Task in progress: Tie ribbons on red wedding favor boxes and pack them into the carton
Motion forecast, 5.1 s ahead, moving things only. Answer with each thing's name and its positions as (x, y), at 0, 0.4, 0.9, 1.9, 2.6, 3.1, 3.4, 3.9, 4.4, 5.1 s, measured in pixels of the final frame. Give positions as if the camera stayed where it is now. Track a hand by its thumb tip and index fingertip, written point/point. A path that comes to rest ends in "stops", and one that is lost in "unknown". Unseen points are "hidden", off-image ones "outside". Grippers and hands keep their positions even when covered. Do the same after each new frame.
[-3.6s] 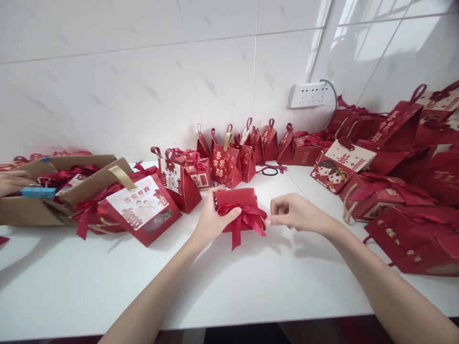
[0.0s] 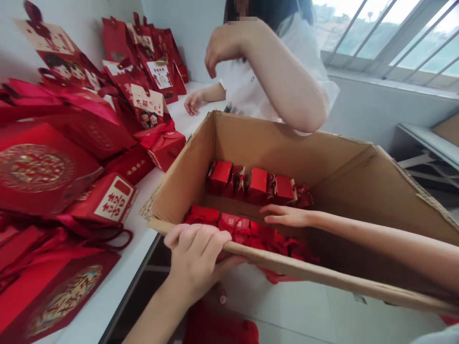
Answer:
left hand: (246, 254)/(226, 239) (250, 260)/(226, 242) (224, 307)/(220, 263) unknown
right hand: (264, 227)/(257, 219) (246, 239)/(238, 227) (231, 218)/(241, 222) unknown

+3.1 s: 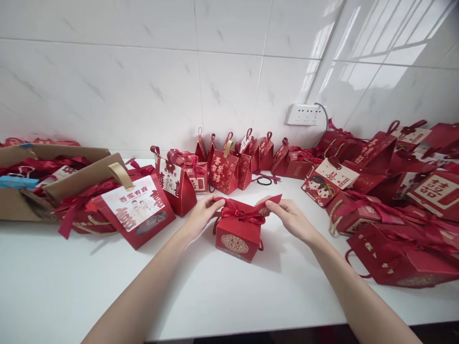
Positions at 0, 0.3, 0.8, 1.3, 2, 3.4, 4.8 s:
red favor box with gold medallion and ribbon: (239, 232) (243, 221) (249, 219) (251, 220) (239, 226) (238, 238) (242, 235)
left hand: (226, 201)/(223, 205) (216, 200)/(208, 206) (176, 187)/(171, 189) (207, 151)/(203, 146) (254, 101)/(249, 114) (227, 230)/(213, 240) (223, 217)/(211, 230)
right hand: (264, 200)/(257, 215) (271, 196)/(274, 212) (317, 183)/(321, 197) (285, 149)/(278, 160) (261, 128)/(261, 124) (253, 240)/(271, 241) (270, 216)/(275, 229)

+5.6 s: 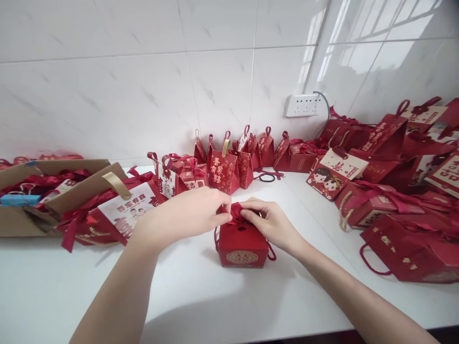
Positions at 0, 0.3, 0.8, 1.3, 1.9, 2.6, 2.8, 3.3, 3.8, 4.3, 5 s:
left hand: (228, 215)/(216, 225) (230, 214)/(218, 224) (238, 204)/(234, 205) (237, 221)/(239, 225) (240, 215)/(242, 230) (238, 217)/(241, 235) (237, 214)/(243, 232) (234, 221)/(230, 224) (224, 228)/(220, 232) (231, 222)/(222, 229) (232, 224)/(223, 232)
right hand: (241, 211)/(236, 216) (239, 215)/(234, 207) (237, 221)/(232, 226) (241, 217)/(240, 221) (244, 214)/(245, 220) (248, 224)/(248, 223) (253, 218)/(249, 223) (260, 221)/(253, 228) (272, 222)/(264, 236) (258, 234)/(280, 243) (256, 226)/(260, 229)

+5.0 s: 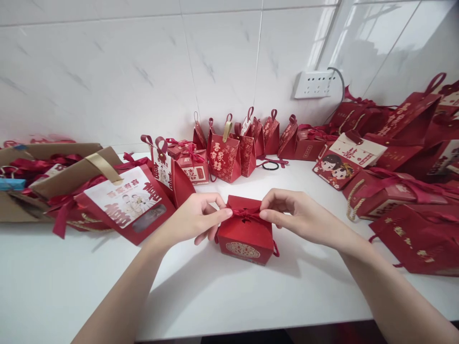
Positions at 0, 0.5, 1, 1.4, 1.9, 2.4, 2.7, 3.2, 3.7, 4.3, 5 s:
red favor box with gold medallion and ribbon: (245, 231) (250, 237) (255, 242) (257, 243) (253, 227) (249, 225) (248, 219) (245, 214) (244, 212) (240, 213) (241, 216)
left hand: (233, 212)/(222, 220) (232, 221)/(213, 228) (231, 235)/(216, 236) (230, 227)/(211, 227) (227, 208)/(220, 178) (233, 231)/(239, 197) (222, 191)/(220, 196) (230, 203)/(213, 219) (240, 224)/(221, 236) (224, 189)/(220, 183) (227, 193)/(218, 201)
right hand: (259, 215)/(264, 218) (271, 229)/(276, 221) (280, 239)/(291, 229) (293, 235)/(298, 225) (269, 196)/(254, 192) (263, 198)/(261, 205) (266, 203)/(276, 211) (253, 230)/(252, 179) (250, 226)/(255, 175) (248, 229)/(251, 178) (256, 189)/(262, 202)

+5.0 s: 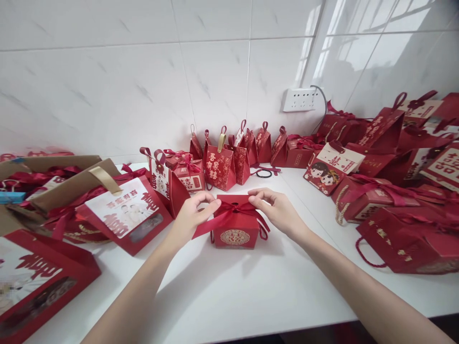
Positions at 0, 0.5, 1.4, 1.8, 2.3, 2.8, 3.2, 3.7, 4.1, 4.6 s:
left hand: (221, 201)/(214, 209) (222, 204)/(218, 210) (221, 208)/(212, 215) (228, 210)/(233, 214) (225, 213)/(236, 220) (222, 212)/(239, 212) (222, 213)/(239, 212) (229, 214)/(239, 212) (230, 214)/(239, 211) (233, 216)/(239, 211)
right hand: (248, 197)/(255, 209) (249, 200)/(257, 207) (251, 194)/(257, 204) (235, 238)/(224, 217) (248, 217)/(240, 219) (250, 226)/(246, 230) (257, 225)/(247, 235) (220, 246)/(233, 228) (252, 224)/(238, 234) (239, 234)/(244, 245)

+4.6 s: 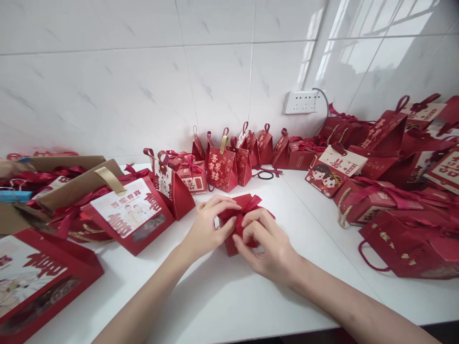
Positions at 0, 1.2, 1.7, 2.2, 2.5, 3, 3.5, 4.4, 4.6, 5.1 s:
left hand: (235, 217)/(241, 212) (240, 216)/(240, 213) (237, 218)/(248, 215) (237, 217)/(249, 210) (237, 217)/(250, 211) (237, 217)/(250, 217) (237, 218)/(250, 220) (227, 206)/(217, 219) (227, 205)/(222, 217) (223, 204)/(214, 217)
right hand: (242, 235)/(246, 246) (268, 191)/(272, 203) (258, 213)/(273, 224) (264, 226)/(278, 246) (262, 233)/(274, 256) (266, 249)/(272, 269) (252, 203)/(260, 213) (252, 195)/(259, 207) stops

